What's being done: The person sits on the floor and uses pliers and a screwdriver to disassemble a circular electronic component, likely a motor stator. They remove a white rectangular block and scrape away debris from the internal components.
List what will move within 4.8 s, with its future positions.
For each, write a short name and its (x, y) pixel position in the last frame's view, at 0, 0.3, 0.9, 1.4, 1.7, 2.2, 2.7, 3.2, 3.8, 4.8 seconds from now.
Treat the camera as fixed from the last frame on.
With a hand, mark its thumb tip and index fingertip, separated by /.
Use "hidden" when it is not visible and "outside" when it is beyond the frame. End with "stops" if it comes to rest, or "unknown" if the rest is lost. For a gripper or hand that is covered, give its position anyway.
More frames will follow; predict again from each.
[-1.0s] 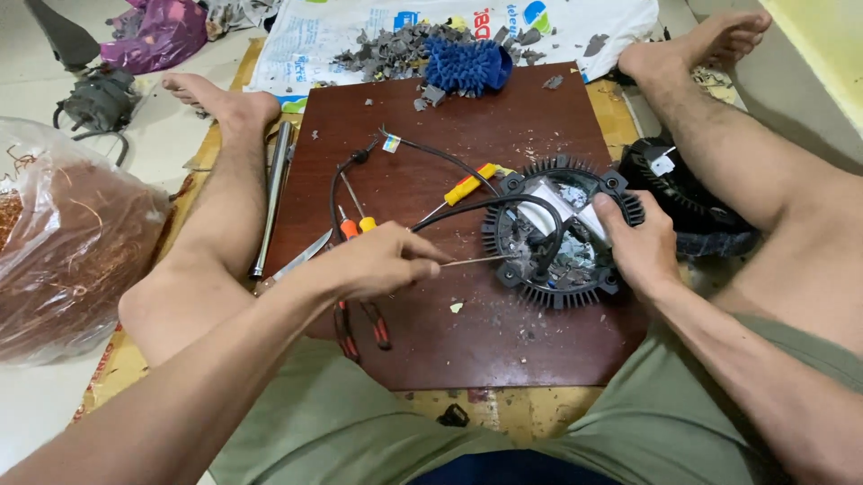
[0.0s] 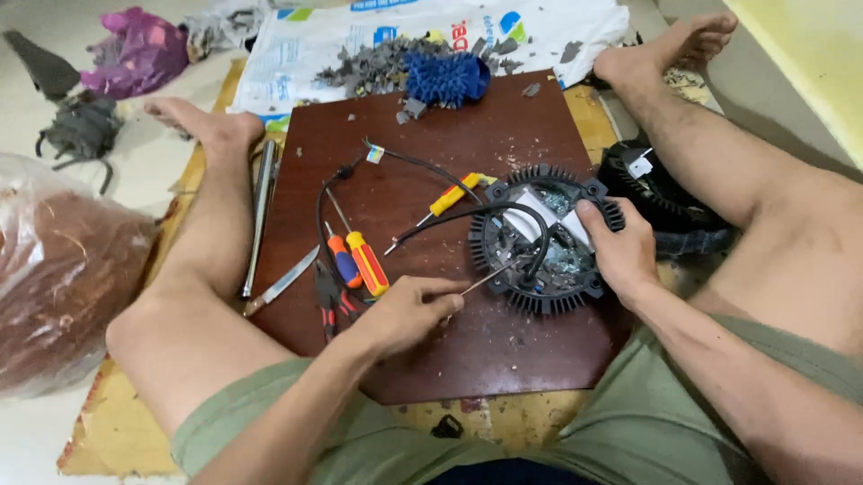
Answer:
long thin metal screwdriver: (471, 288) (471, 294) (489, 305) (479, 298) (491, 303) (490, 299) (489, 295) (482, 289) (471, 334) (479, 315)
left hand: (458, 300)/(470, 289) (454, 302)/(463, 311) (476, 308)/(481, 302) (459, 313)/(462, 324) (462, 348)/(466, 342) (508, 332)/(516, 336) (456, 321)/(466, 321) (461, 306)/(452, 312) (453, 357)/(457, 358) (444, 359)/(462, 357)
right hand: (585, 205)/(599, 208) (587, 205)/(603, 208) (582, 208)/(600, 209) (578, 211)/(596, 212) (579, 213)/(593, 216) (576, 214)/(592, 213) (581, 210)/(596, 212) (584, 206)/(602, 209) (588, 214)/(607, 222) (586, 219)/(585, 219)

